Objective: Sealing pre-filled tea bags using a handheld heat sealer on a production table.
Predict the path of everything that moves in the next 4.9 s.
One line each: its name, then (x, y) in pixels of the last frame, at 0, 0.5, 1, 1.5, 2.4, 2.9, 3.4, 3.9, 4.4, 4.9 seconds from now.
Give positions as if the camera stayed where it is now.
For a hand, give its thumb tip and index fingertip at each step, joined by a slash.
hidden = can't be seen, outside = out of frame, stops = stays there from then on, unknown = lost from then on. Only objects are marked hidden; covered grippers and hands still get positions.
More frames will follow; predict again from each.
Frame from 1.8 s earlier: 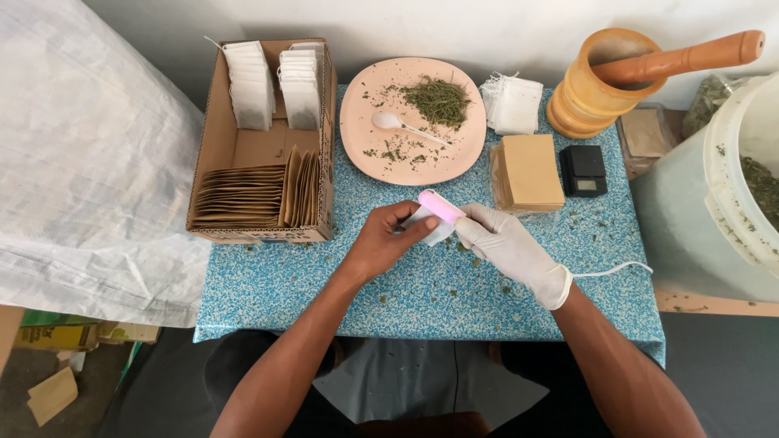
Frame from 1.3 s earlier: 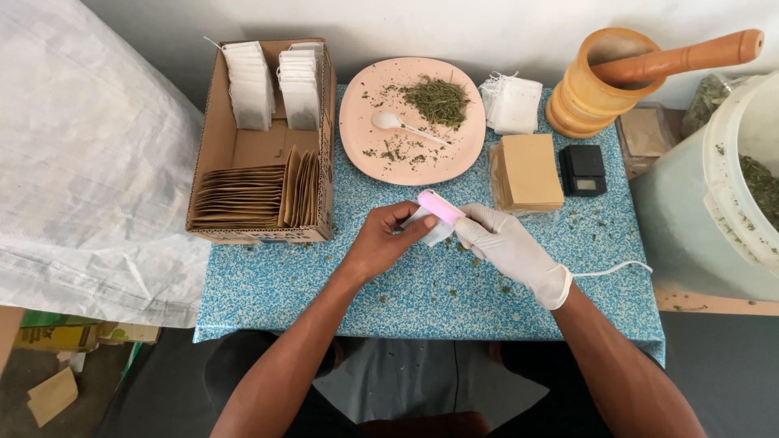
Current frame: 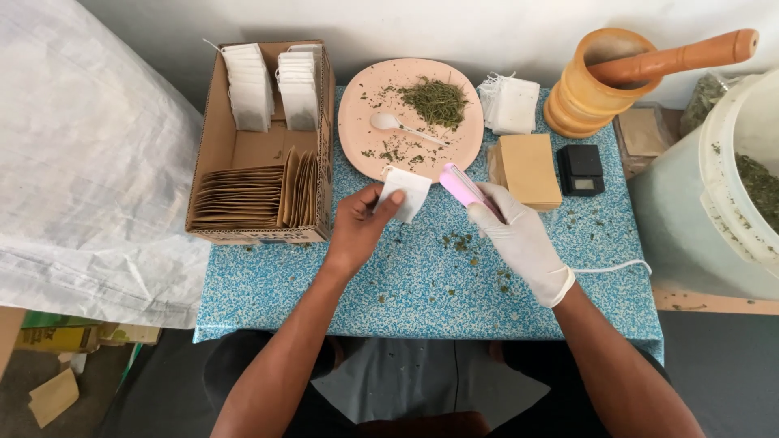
pink handheld heat sealer: (470, 195) (458, 212) (451, 215) (480, 225) stops
white filled tea bag: (404, 195) (398, 190) (408, 196) (411, 200) (412, 200) (411, 199) (411, 199) (435, 231) (435, 239) (441, 249)
brown paper sachet: (531, 169) (531, 169) (531, 169) (531, 169) (531, 169) (547, 155) (557, 146) (457, 213) (422, 264) (421, 274)
left hand: (398, 195)/(402, 204) (396, 186)/(402, 195) (403, 197)/(405, 207) (407, 202)/(410, 211) (409, 200)/(412, 206) (406, 203)/(411, 198) (404, 205)/(411, 199) (434, 238)/(436, 230) (433, 245)/(434, 246) (442, 253)/(443, 256)
right hand: (470, 202)/(468, 188) (450, 225)/(460, 200) (448, 232)/(459, 201) (452, 226)/(462, 194) (542, 213)/(533, 187) (587, 164)/(566, 171) (588, 170)/(579, 162) (494, 210)/(479, 209) (457, 235)/(444, 237) (455, 238)/(439, 214)

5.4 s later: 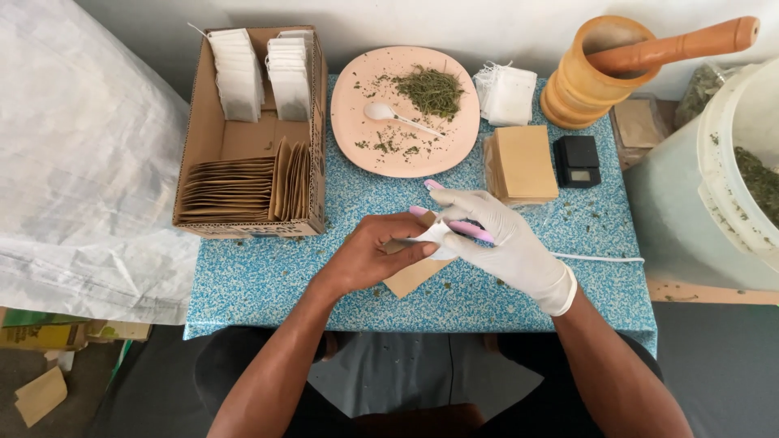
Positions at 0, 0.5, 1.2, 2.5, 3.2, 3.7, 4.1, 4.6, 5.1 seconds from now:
white filled tea bag: (432, 238) (425, 237) (455, 253) hidden hidden hidden hidden hidden (459, 283)
brown paper sachet: (415, 268) (414, 265) (419, 241) (428, 271) (432, 265) (442, 269) (438, 272) (444, 278) (436, 258)
left hand: (438, 246)/(441, 248) (437, 242)/(439, 246) (414, 239)/(412, 239) (422, 245)/(403, 260) (447, 309)/(458, 213) (458, 312)/(471, 239) (458, 316)/(466, 237) (457, 317)/(467, 244) (450, 288)/(450, 231)
right hand: (443, 236)/(431, 192) (445, 238)/(429, 232) (452, 231)/(446, 230) (436, 256)/(439, 268) (435, 265)/(427, 265) (445, 259)/(443, 257) (448, 257)/(444, 251) (449, 260)/(443, 249) (447, 261)/(439, 243)

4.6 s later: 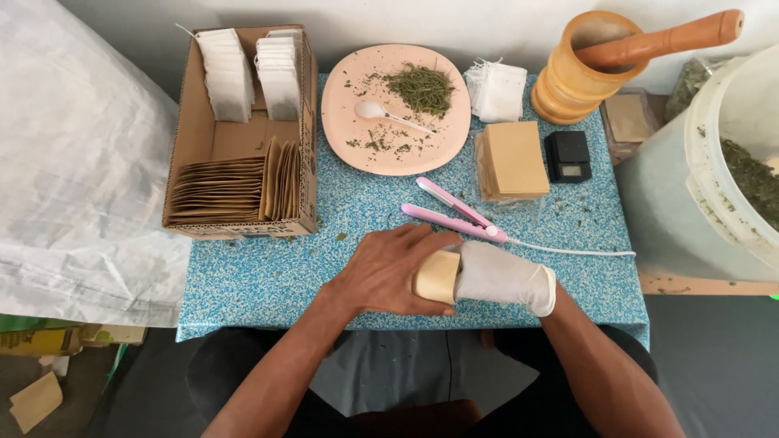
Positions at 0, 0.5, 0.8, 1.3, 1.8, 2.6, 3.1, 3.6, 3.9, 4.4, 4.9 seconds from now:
white filled tea bag: hidden (453, 280) (478, 213) (468, 220) (457, 216) (439, 206) (439, 213) (433, 217) (430, 222) hidden hidden
brown paper sachet: (438, 276) (430, 256) (421, 242) (424, 241) (427, 241) (419, 230) (423, 230) (419, 227) (418, 228) (421, 232) (425, 230)
left hand: (451, 315)/(461, 242) (444, 286)/(444, 229) (439, 272)/(424, 212) (444, 275)/(425, 211) (449, 278)/(424, 209) (446, 261)/(411, 198) (444, 247)/(414, 197) (436, 241)/(413, 198) (433, 236)/(414, 200) (431, 236)/(421, 212) (437, 241)/(423, 213)
right hand: (443, 258)/(438, 247) (441, 259)/(433, 241) (477, 215)/(483, 191) (469, 226)/(462, 205) (461, 221)/(453, 205) (440, 219)/(433, 202) (442, 219)/(440, 203) (438, 228)/(430, 216) (438, 231)/(424, 217) (414, 251)/(408, 236) (421, 246)/(409, 240)

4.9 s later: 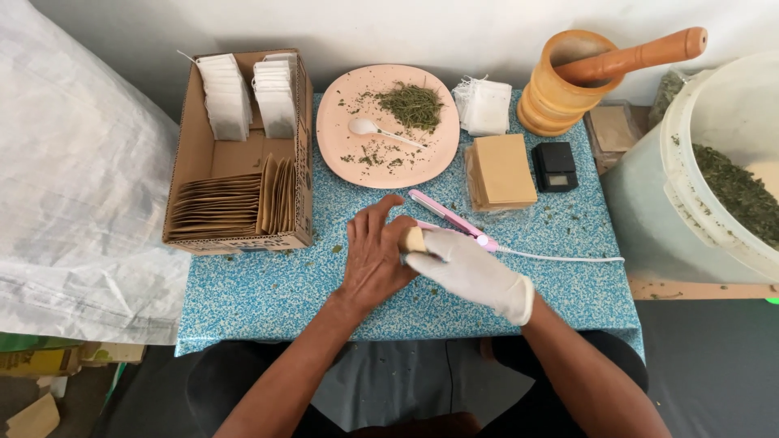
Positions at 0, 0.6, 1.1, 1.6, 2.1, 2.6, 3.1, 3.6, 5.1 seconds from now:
brown paper sachet: (414, 240) (418, 224) (417, 239) (410, 236) (408, 226) (395, 197) (428, 215) (427, 229) (419, 257)
left hand: (427, 250)/(412, 222) (365, 212)/(390, 207) (396, 233)/(404, 230) (400, 231)/(406, 238) (378, 228)/(386, 243) (356, 197)/(392, 215) (414, 237)/(418, 235) (419, 245)/(422, 241) (411, 248)/(416, 246)
right hand: (410, 255)/(399, 250) (441, 241)/(422, 224) (421, 283)/(398, 254) (416, 286)/(393, 245) (422, 247)/(403, 218) (408, 241)/(411, 224) (410, 233)/(413, 230) (409, 252)/(406, 247) (411, 241)/(411, 251)

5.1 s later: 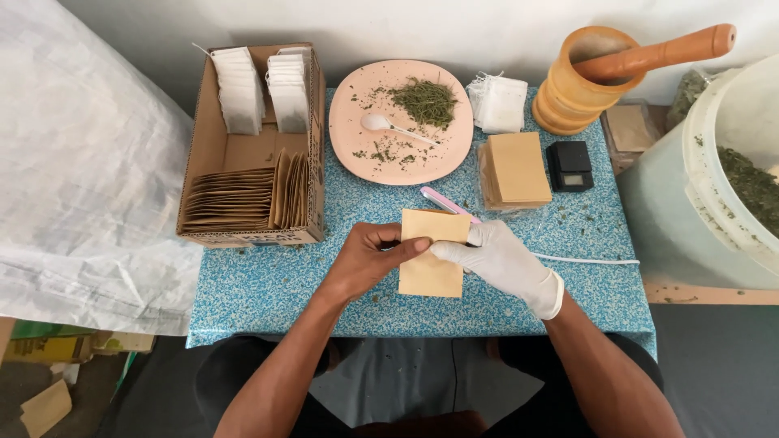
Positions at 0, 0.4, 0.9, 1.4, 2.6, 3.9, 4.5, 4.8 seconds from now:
brown paper sachet: (433, 253) (430, 256) (430, 263) (431, 270) (394, 205) (426, 231) (427, 232) (429, 237)
left hand: (425, 244)/(430, 242) (418, 237)/(417, 247) (410, 238)/(414, 237) (413, 237)/(421, 219) (376, 207)/(380, 211) (412, 226)/(415, 228) (410, 226)/(414, 228) (421, 230)/(408, 194)
right hand: (426, 237)/(425, 247) (425, 240)/(429, 258) (431, 238)/(426, 243) (444, 228)/(437, 232) (448, 244)/(465, 202) (456, 231)/(459, 196) (459, 228)/(460, 200) (458, 229)/(457, 206)

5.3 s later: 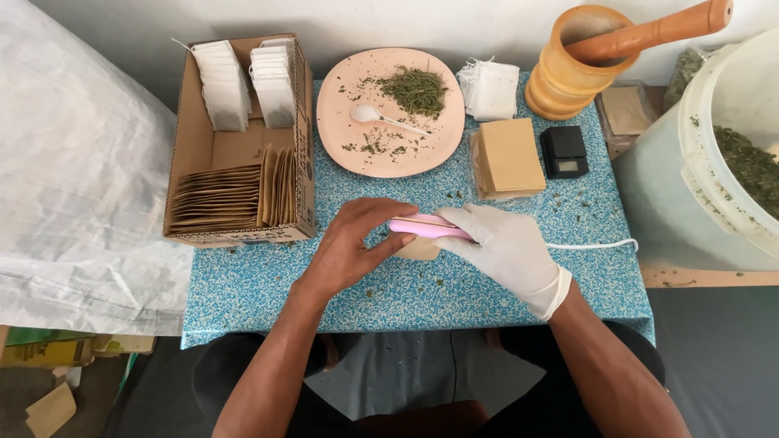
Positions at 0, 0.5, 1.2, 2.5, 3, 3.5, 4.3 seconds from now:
pink handheld heat sealer: (435, 227) (432, 241) (433, 239) (436, 221) (437, 220) (430, 235) (423, 257)
brown paper sachet: (419, 247) (415, 262) (417, 263) (409, 249) (409, 249) (407, 266) (402, 287)
left hand: (411, 240)/(417, 207) (417, 249)/(436, 229) (418, 251)/(430, 241) (410, 235)/(414, 199) (410, 237)/(414, 198) (417, 246)/(420, 209) (420, 271)/(438, 251)
right hand: (437, 236)/(437, 216) (433, 247)/(432, 229) (433, 250)/(432, 230) (441, 233)/(440, 211) (441, 233)/(439, 211) (434, 248)/(431, 226) (426, 266)/(421, 245)

